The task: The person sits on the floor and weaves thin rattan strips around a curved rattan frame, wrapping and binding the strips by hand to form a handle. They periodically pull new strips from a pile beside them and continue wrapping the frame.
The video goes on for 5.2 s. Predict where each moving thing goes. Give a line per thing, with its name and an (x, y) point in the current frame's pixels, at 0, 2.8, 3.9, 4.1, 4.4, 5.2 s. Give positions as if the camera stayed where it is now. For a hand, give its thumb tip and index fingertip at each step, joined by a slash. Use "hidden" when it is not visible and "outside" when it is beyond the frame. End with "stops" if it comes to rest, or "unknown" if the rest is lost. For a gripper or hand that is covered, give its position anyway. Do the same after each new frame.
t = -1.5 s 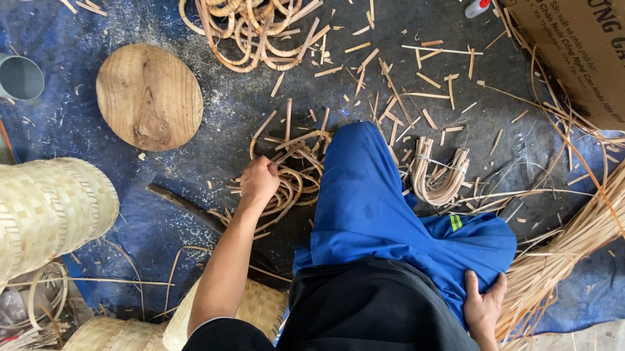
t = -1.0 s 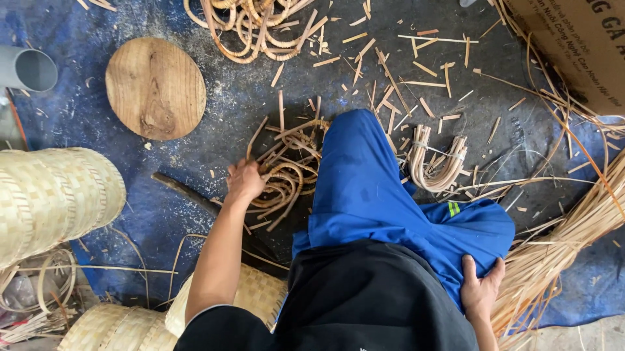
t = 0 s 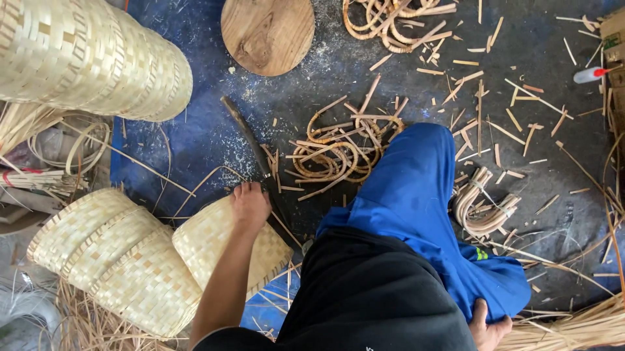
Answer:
round wooden board: (268, 29) (379, 31) (406, 46) stops
tied bundle of U-shaped rattan frames: (480, 210) (480, 210) (472, 214) (483, 231) (484, 247) (483, 255)
woven bamboo basket: (230, 249) hidden (273, 222) hidden hidden hidden
left hand: (266, 194)/(256, 185) (346, 70)/(343, 70) (365, 167)/(366, 162) (405, 196)/(408, 188) (467, 261)/(475, 251) (472, 292)/(478, 284)
right hand: (481, 300)/(509, 314) (444, 328)/(477, 350) (446, 231)/(448, 225) (460, 238)/(470, 234) (465, 270)/(466, 260) (476, 296)/(488, 288)

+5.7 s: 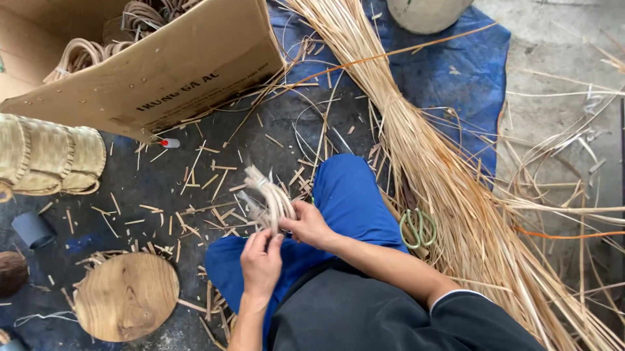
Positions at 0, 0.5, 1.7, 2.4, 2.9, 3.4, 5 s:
tied bundle of U-shaped rattan frames: (270, 200) (258, 174) stops
single U-shaped rattan frame: hidden (250, 233) (230, 226) (216, 253) (226, 247) hidden hidden
long thin orange rattan strip: (391, 53) (391, 53) (295, 232) (295, 269) (277, 245) (303, 211) (402, 233)
left hand: (279, 235)/(275, 230) (255, 253)/(249, 250) (229, 244)/(233, 242) (205, 301)/(212, 289) (235, 276)/(235, 267) (336, 265)/(339, 256) unknown
right hand: (279, 220)/(282, 217) (306, 144)/(314, 136) (376, 233)/(378, 229) unknown

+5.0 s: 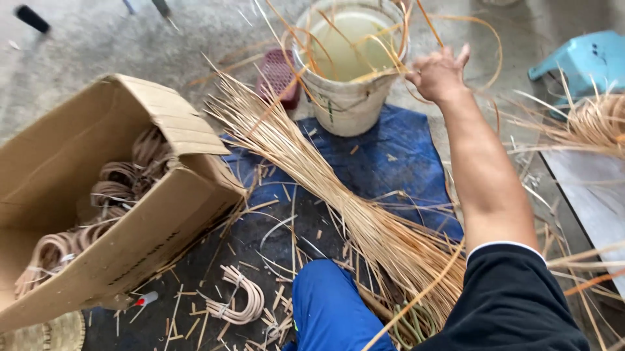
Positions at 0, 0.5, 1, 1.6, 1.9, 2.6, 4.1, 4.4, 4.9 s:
long thin orange rattan strip: (420, 295) (435, 279) outside outside outside outside outside outside outside
right hand: (407, 73)/(415, 58) (494, 34)/(489, 35) outside outside outside outside outside outside outside

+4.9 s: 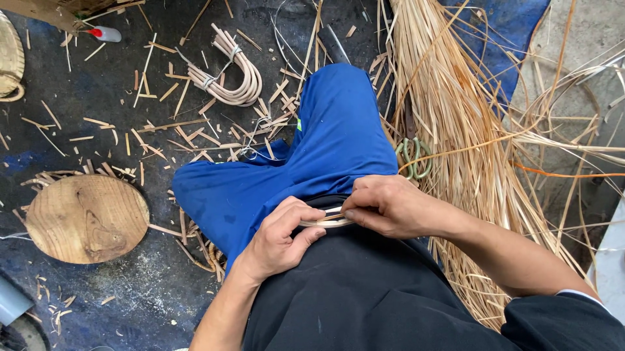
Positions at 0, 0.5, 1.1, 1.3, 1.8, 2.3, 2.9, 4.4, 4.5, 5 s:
single U-shaped rattan frame: (327, 220) (326, 220) (326, 222) (327, 224) (308, 187) (318, 169) (318, 170) (327, 179) (322, 178) (321, 173)
long thin orange rattan strip: (430, 157) (427, 156) (426, 155) (427, 155) (341, 206) (333, 175) (329, 198) (375, 139) (355, 167) (329, 219)
left hand: (322, 231)/(320, 215) (323, 230)/(317, 212) (324, 233)/(319, 218) (323, 236)/(319, 223) (326, 222)/(320, 217) (315, 183)/(309, 178) (311, 178)/(305, 176) (320, 188)/(318, 184) (316, 186)/(313, 182) (314, 182)/(312, 179)
right hand: (350, 216)/(347, 212) (350, 217)/(341, 214) (346, 230)/(336, 225) (350, 234)/(341, 227) (353, 201)/(352, 198) (340, 179)/(329, 173) (328, 195)/(324, 200) (353, 145)/(358, 145) (394, 116)/(399, 115) (337, 223)/(343, 225)

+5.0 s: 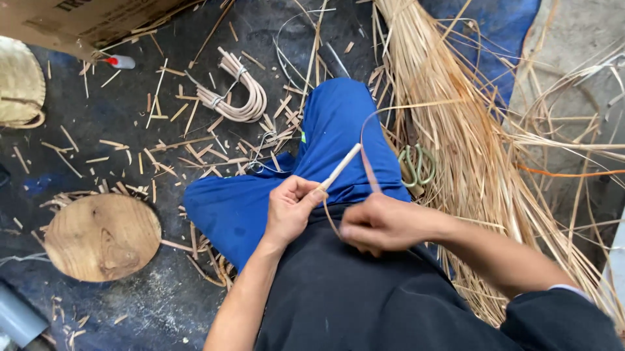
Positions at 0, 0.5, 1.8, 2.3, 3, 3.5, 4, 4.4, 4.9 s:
single U-shaped rattan frame: (326, 182) (321, 182) (323, 182) (321, 198) (342, 201) (339, 184) (313, 175) (304, 190) (302, 186)
long thin orange rattan strip: (334, 226) (354, 241) (360, 196) (370, 238) (367, 180) (368, 192) (378, 163) (332, 223) (344, 233)
left hand: (320, 191)/(317, 188) (324, 193)/(324, 189) (317, 185)/(319, 181) (333, 195)/(331, 195) (338, 206)/(340, 193) (330, 192)/(333, 185) (303, 185)/(303, 182) (313, 201)/(314, 198) (308, 190)/(309, 184)
right hand: (341, 229)/(347, 232) (332, 192)/(326, 187) (421, 133)/(420, 125) (338, 197)/(329, 189) (333, 185)/(345, 188) (419, 161)/(423, 160) (320, 210)/(311, 203) (315, 194)/(312, 193) (315, 188)/(316, 185)

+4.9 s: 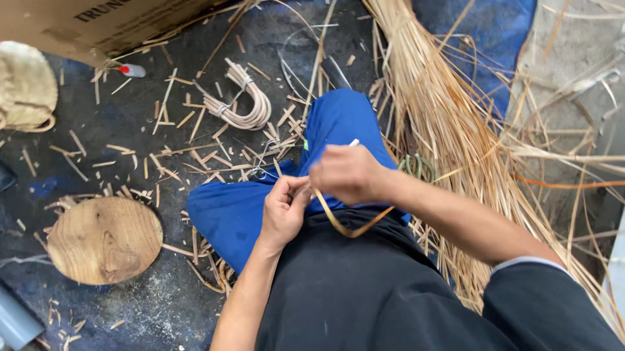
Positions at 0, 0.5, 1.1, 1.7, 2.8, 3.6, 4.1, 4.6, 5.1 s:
single U-shaped rattan frame: (307, 187) (319, 194) (326, 190) (319, 187) (335, 194) (323, 185) (326, 191) (334, 194) (332, 188)
long thin orange rattan strip: (347, 233) (349, 226) (347, 195) (362, 238) (344, 204) (362, 182) (365, 242) (361, 203) (349, 183)
left hand: (312, 190)/(313, 185) (325, 201)/(327, 193) (324, 197)/(318, 184) (318, 190)/(321, 179) (328, 199)/(328, 186) (315, 189)/(316, 183) (325, 191)/(327, 186) (331, 200)/(331, 190) (324, 195)/(327, 187)
right hand: (319, 187)/(320, 184) (332, 183)/(330, 185) (319, 171)/(325, 178) (333, 196)/(332, 193) (324, 179)/(325, 182) (400, 151)/(402, 148) (334, 205)/(329, 195) (324, 177)/(331, 183) (364, 195)/(366, 177)

